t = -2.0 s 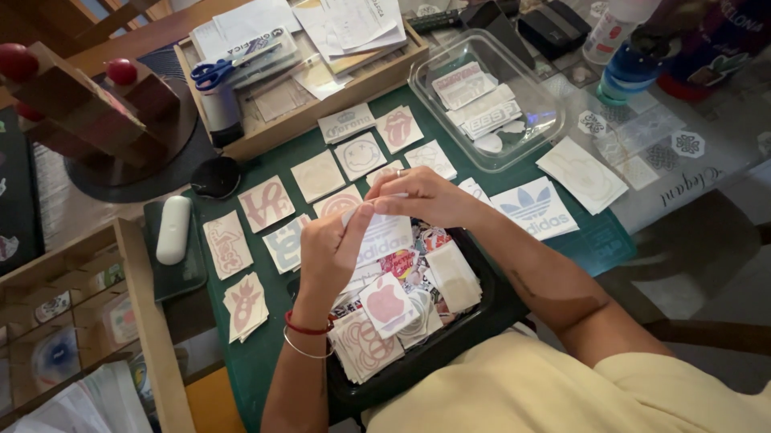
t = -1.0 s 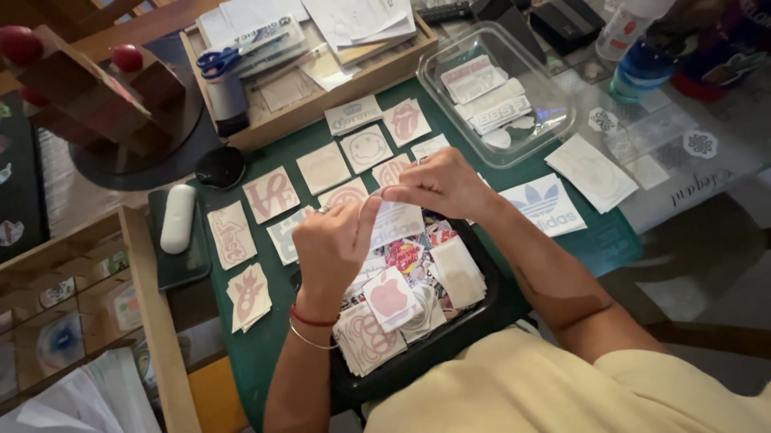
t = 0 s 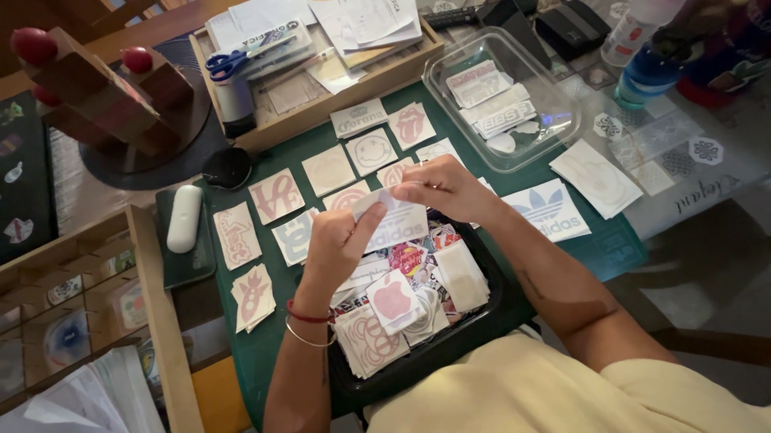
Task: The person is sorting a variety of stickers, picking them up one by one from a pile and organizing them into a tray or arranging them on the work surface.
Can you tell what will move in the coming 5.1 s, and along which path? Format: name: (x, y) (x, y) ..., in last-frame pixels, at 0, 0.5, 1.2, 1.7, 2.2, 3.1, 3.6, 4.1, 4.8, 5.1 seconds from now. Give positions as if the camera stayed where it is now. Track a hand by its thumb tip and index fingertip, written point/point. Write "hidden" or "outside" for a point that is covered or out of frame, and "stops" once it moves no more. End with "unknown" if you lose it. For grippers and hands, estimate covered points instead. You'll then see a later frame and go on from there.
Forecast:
gray Adidas logo sticker: (390, 218) (391, 204) (394, 196) (381, 187) (381, 188) (375, 186) (381, 193) (386, 198) (360, 204) (372, 228)
left hand: (383, 208)/(349, 249) (390, 214)/(360, 253) (393, 220)/(378, 257) (392, 214)/(383, 258) (390, 218)/(385, 255) (380, 217)/(381, 249) (390, 218)/(383, 256) (389, 226)/(385, 262) (353, 197)/(339, 237) (390, 211)/(364, 237)
right hand: (397, 191)/(428, 205) (398, 210)/(399, 212) (407, 192)/(405, 197) (389, 204)/(407, 223) (396, 204)/(418, 215) (396, 200)/(418, 218) (394, 212)/(419, 225) (406, 206)/(435, 218) (418, 187)/(428, 206) (396, 198)/(387, 182)

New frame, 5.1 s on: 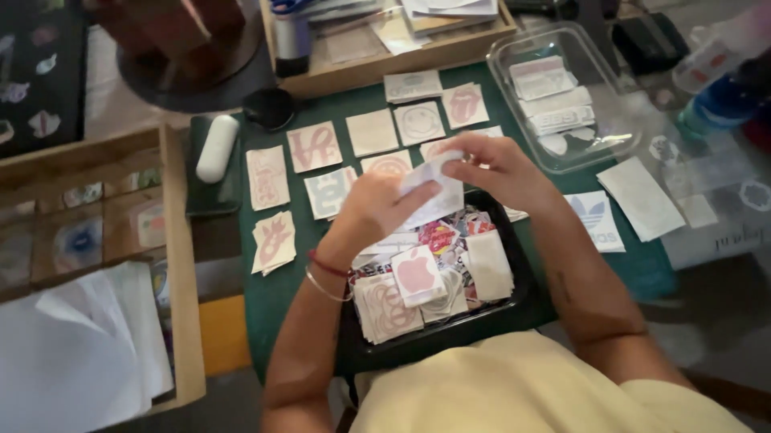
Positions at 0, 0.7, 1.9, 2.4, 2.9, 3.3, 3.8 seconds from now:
gray Adidas logo sticker: (428, 192) (342, 76) (345, 83) (349, 82) (353, 80) stops
left hand: (444, 181)/(406, 203) (233, 120)/(273, 109) (261, 119)/(296, 110) (294, 128)/(320, 125) (313, 130)/(339, 127) (317, 124)/(343, 119) (322, 118)/(350, 120)
right hand: (447, 170)/(442, 153) (365, 53)/(364, 52) (370, 74)/(370, 59) (495, 169)/(494, 152) (500, 280)/(480, 230) (491, 279)/(478, 227) (492, 265)/(479, 234)

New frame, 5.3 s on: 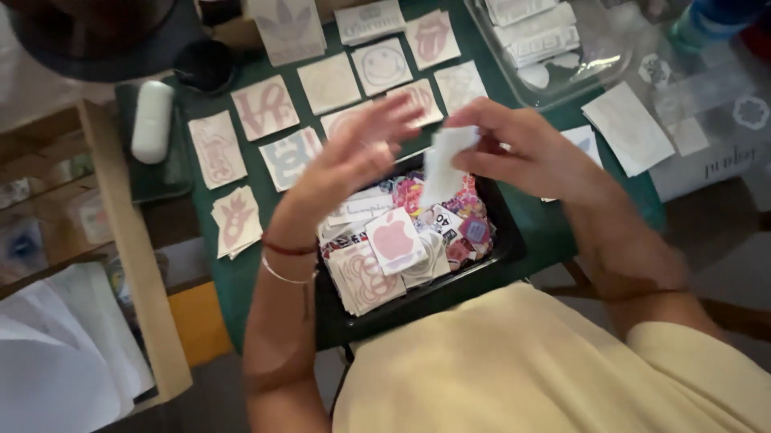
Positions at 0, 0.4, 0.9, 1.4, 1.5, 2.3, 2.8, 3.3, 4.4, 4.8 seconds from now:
stack of white rectangular stickers: (447, 165) (381, 142) (394, 149) (377, 146) (377, 145) (384, 133) (395, 134) (391, 140) (400, 142) (407, 149)
left hand: (389, 152)/(408, 97) (398, 138)/(415, 135) (419, 145)/(433, 129) (387, 123)/(405, 99) (388, 125)/(408, 102) (414, 129)/(424, 145) (413, 146)/(422, 152) (409, 135)/(416, 156) (418, 155)/(413, 160) (422, 162)/(422, 163)
right hand: (456, 160)/(447, 138) (397, 124)/(364, 97) (388, 128)/(375, 106) (361, 182)/(352, 102) (361, 176)/(354, 99) (378, 144)/(364, 90) (390, 140)/(375, 130) (385, 137)/(368, 101) (388, 136)/(377, 136) (390, 144)/(377, 150)

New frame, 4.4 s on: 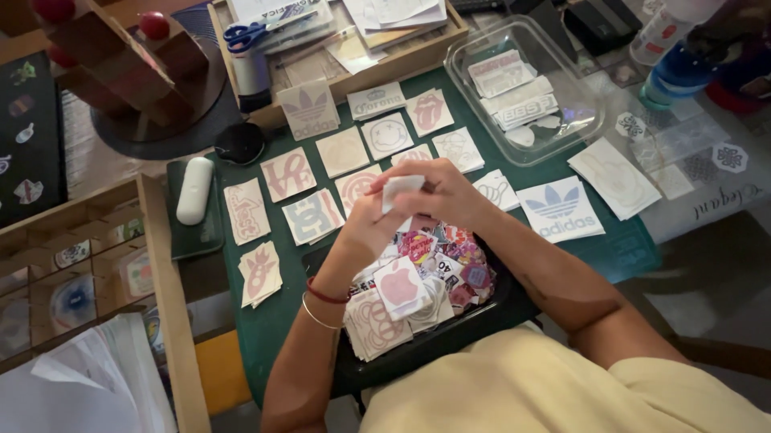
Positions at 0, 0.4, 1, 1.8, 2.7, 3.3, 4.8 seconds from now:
stack of white rectangular stickers: (401, 197) (406, 202) (405, 198) (404, 194) (394, 193) (379, 191) (410, 195)
left hand: (419, 207)/(416, 212) (421, 213)/(422, 214) (429, 211)/(438, 215) (424, 201)/(427, 211) (408, 194)/(422, 202) (399, 172)/(418, 167) (434, 211)/(421, 216)
right hand: (391, 193)/(382, 193) (391, 199)/(381, 204) (394, 205)/(386, 206) (393, 206)/(384, 202) (390, 189)/(379, 161) (371, 227)/(364, 157) (399, 182)/(396, 200)

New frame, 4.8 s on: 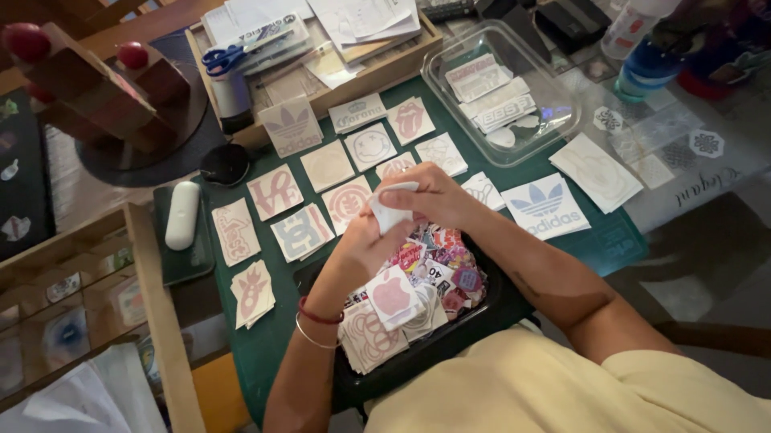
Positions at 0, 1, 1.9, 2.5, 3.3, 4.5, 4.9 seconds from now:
stack of white rectangular stickers: (392, 208) (370, 199) (353, 189) (369, 194) (334, 192) (392, 198) (397, 203)
left hand: (418, 222)/(406, 228) (388, 204)/(396, 196) (359, 187)/(372, 180) (374, 193)/(381, 182) (342, 180)/(363, 175) (405, 212)/(409, 219) (406, 218)/(403, 235)
right hand: (379, 197)/(378, 215) (373, 194)/(369, 193) (398, 149)/(398, 152) (384, 173)/(387, 183) (394, 162)/(393, 175) (369, 192)/(357, 198) (382, 183)/(398, 204)

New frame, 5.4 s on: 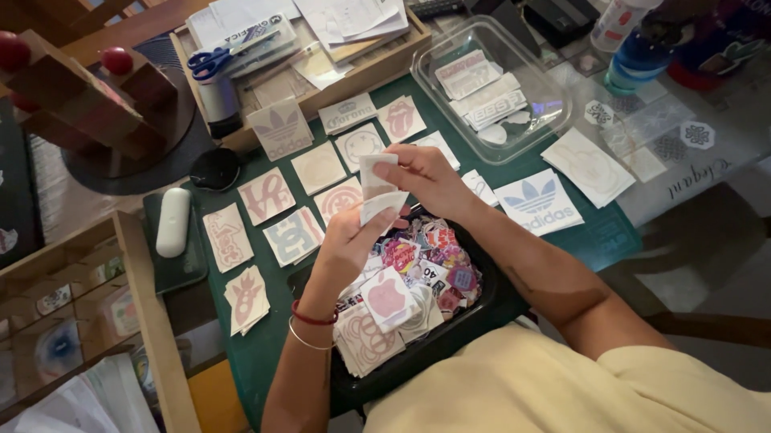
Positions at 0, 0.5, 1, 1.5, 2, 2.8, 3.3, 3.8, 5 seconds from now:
stack of white rectangular stickers: (381, 196) (353, 200) (365, 198) (366, 194) (356, 186) (366, 185) (373, 189) (382, 195) (370, 191)
left hand: (395, 208)/(405, 221) (361, 191)/(381, 199) (351, 188)/(377, 179) (375, 197)/(384, 180) (358, 191)/(366, 177) (363, 188)/(380, 183) (379, 201)/(388, 186) (390, 207)/(401, 191) (368, 191)/(389, 191)
right hand: (379, 169)/(376, 177) (407, 132)/(404, 128) (371, 176)/(371, 164) (370, 171)/(369, 152) (375, 167)/(374, 147) (379, 162)/(381, 151) (361, 177)/(354, 176) (372, 195)/(347, 185) (379, 171)/(368, 139)

